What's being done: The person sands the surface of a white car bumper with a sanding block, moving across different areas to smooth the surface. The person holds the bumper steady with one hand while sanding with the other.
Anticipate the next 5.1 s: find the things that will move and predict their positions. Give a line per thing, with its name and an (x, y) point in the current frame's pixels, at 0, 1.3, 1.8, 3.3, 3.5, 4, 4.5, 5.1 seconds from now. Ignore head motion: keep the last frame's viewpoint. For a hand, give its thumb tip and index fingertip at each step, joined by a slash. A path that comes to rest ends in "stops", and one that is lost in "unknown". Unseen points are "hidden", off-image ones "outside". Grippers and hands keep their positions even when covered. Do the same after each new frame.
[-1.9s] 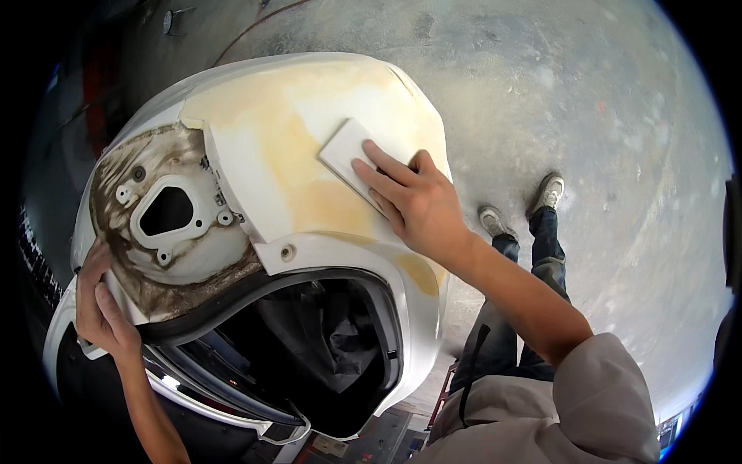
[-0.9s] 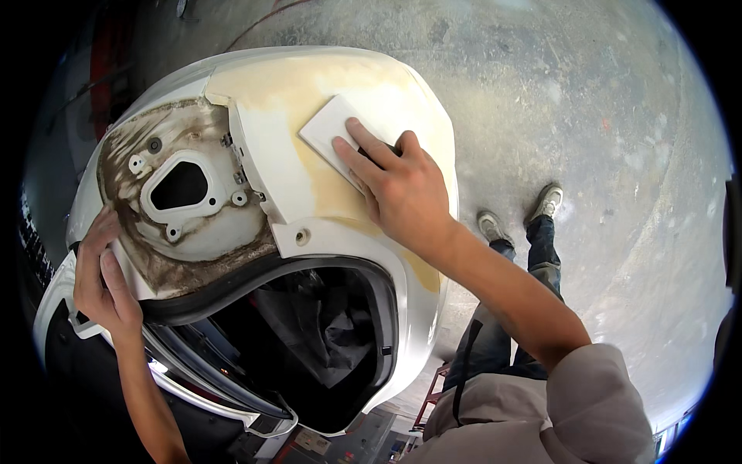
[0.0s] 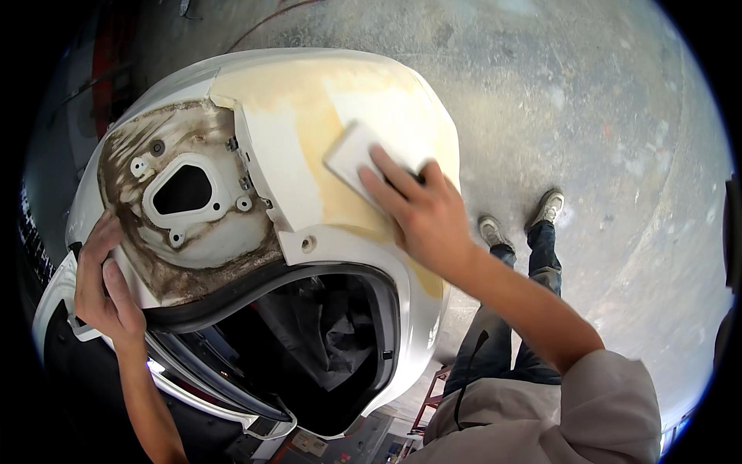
white sanding block with black handle: (378, 176) (375, 204) (365, 164) (360, 147) (410, 233) (373, 177) (424, 251) (414, 232)
left hand: (106, 249)/(114, 225) (119, 245)/(120, 224) (126, 225)/(119, 214) (115, 230)/(119, 217) (109, 239)/(114, 224) (108, 230)/(115, 214) (103, 237)/(111, 219) (100, 235)/(110, 214)
right hand: (406, 213)/(371, 175) (378, 227)/(369, 181) (369, 179)/(358, 147) (380, 189)/(359, 154) (403, 249)/(388, 220) (390, 217)/(370, 186) (424, 265)/(410, 242) (423, 257)/(409, 230)

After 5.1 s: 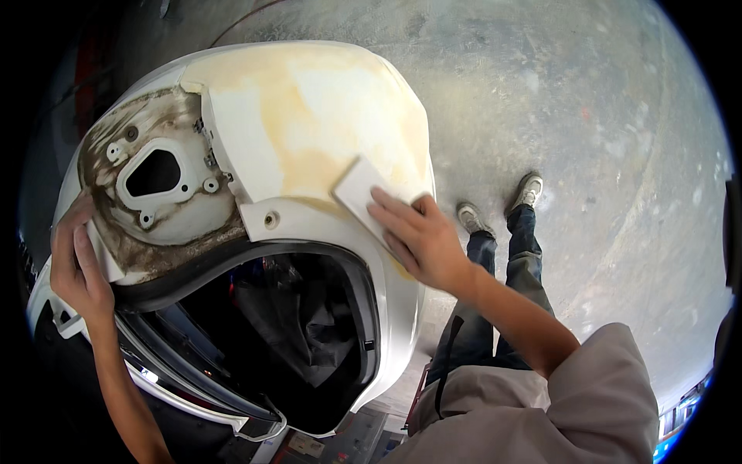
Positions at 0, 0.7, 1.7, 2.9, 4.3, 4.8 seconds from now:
white sanding block with black handle: (380, 209) (382, 213) (389, 148) (328, 178) (507, 265) (516, 264)
left hand: (77, 222)/(87, 203) (74, 228)/(85, 207) (77, 227)/(87, 207) (87, 211)/(94, 198) (395, 233)/(370, 182) (421, 253)/(386, 224)
right hand: (392, 234)/(374, 206) (394, 233)/(376, 207) (393, 178)/(378, 149) (341, 208)/(318, 166) (510, 259)/(514, 235) (523, 262)/(511, 237)

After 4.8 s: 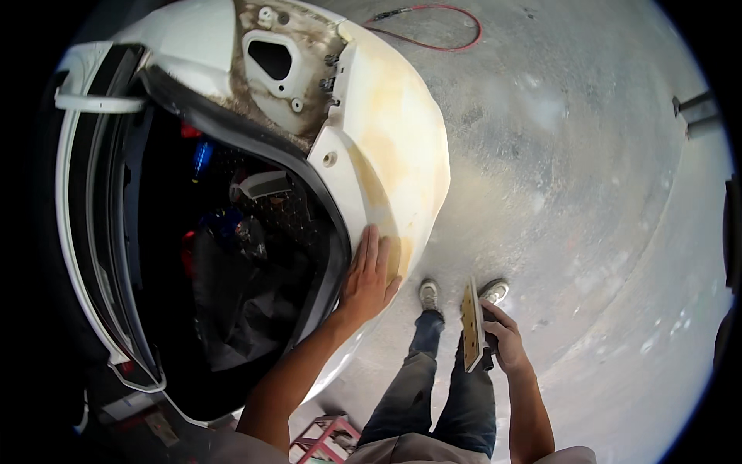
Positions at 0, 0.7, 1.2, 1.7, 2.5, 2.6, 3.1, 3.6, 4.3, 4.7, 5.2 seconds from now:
white sanding block with black handle: (475, 326) (451, 290) (391, 167) (467, 246) (423, 293) (423, 270) (418, 159) (411, 149) (426, 187) (400, 135) (418, 175)
left hand: (400, 280)/(386, 239) (473, 339)/(460, 301) (331, 289)/(313, 279) (334, 293)/(316, 284) (419, 293)/(447, 283) (405, 303)/(387, 271) (312, 299)/(304, 294) (311, 300)/(305, 296) (307, 304)/(301, 299) stops
right hand: (484, 325)/(479, 303) (440, 290)/(450, 248) (426, 173)/(363, 162) (452, 231)/(443, 202) (435, 317)/(406, 288) (439, 281)/(415, 261) (458, 180)/(417, 166) (446, 173)/(408, 156) (462, 193)/(420, 192) (444, 144)/(404, 145) (455, 184)/(419, 190)

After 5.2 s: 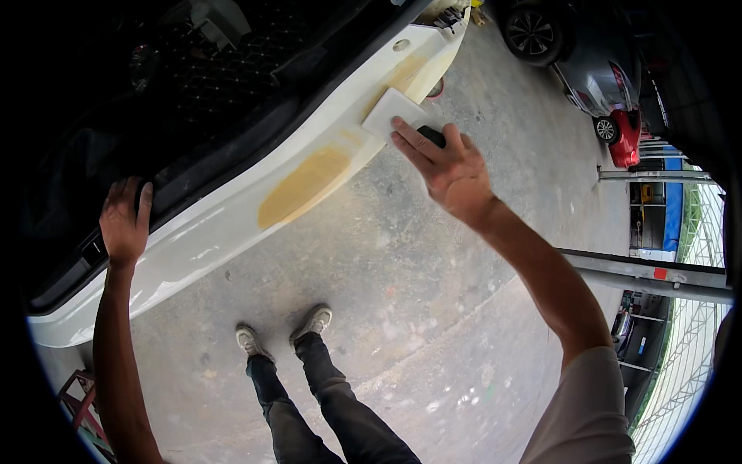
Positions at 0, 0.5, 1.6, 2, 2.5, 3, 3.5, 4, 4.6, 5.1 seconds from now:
white sanding block with black handle: (408, 128) (417, 122) (432, 97) (406, 131) (403, 146) (432, 96) (425, 95) (420, 100) (427, 104) (398, 126)
right hand: (428, 158)/(399, 139) (431, 159)/(408, 133) (452, 134)/(425, 101) (431, 161)/(399, 136) (428, 178)/(398, 156) (444, 136)/(418, 103) (440, 137)/(412, 106) (439, 135)/(412, 106) (433, 146)/(409, 115) (422, 156)/(395, 127)

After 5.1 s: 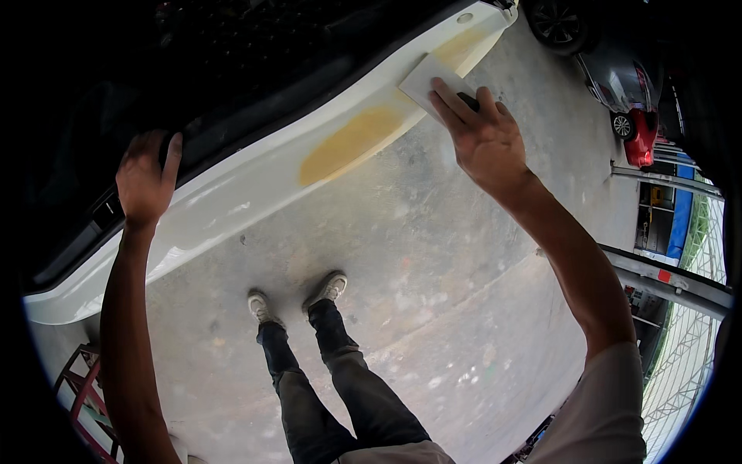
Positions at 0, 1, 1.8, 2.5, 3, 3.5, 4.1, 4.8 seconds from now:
white sanding block with black handle: (443, 94) (447, 113) (464, 84) (416, 197) (405, 124) (392, 192) (374, 289) (413, 186)
left hand: (173, 138)/(161, 134) (167, 138)/(157, 137) (169, 140)/(158, 137) (171, 142)/(161, 139) (213, 131)/(196, 134) (228, 122)/(208, 120) (344, 286)/(343, 250) (435, 223)/(431, 199)
right hand: (463, 126)/(441, 95) (460, 142)/(442, 113) (474, 120)/(452, 93) (424, 214)/(412, 193) (416, 156)/(400, 135) unknown

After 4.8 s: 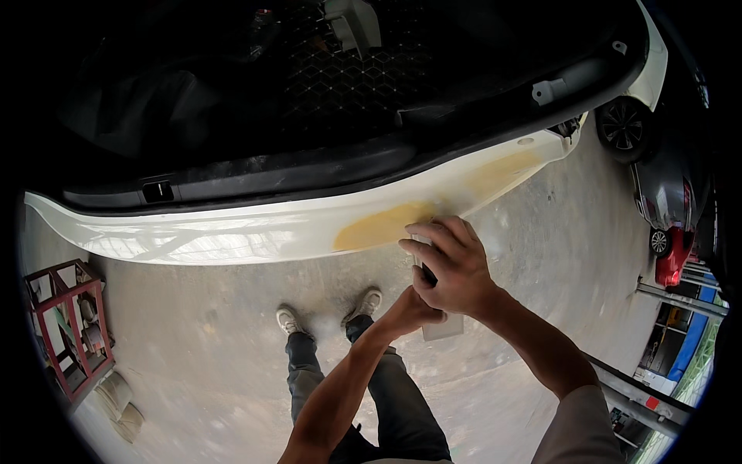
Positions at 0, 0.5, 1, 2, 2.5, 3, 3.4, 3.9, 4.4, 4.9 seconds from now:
white sanding block with black handle: (435, 278) (426, 256) (378, 270) (406, 253) (376, 265) (417, 248) (424, 243) (371, 264) (368, 267) (437, 245)
left hand: (443, 315)/(448, 291) (452, 284)/(443, 275) (416, 294)/(404, 291) (420, 286)/(408, 278) (400, 295)/(384, 282) (423, 289)/(408, 279) (435, 289)/(415, 277) (400, 293)/(386, 283) (397, 294)/(388, 286) (437, 290)/(429, 281)
right hand: (423, 266)/(408, 249) (412, 273)/(416, 263) (372, 289)/(378, 274) (387, 275)/(391, 266) (365, 279)/(368, 275) (390, 271)/(392, 266) (391, 267)/(396, 263) (359, 277)/(363, 272) (357, 281)/(361, 276) (404, 270)/(411, 265)

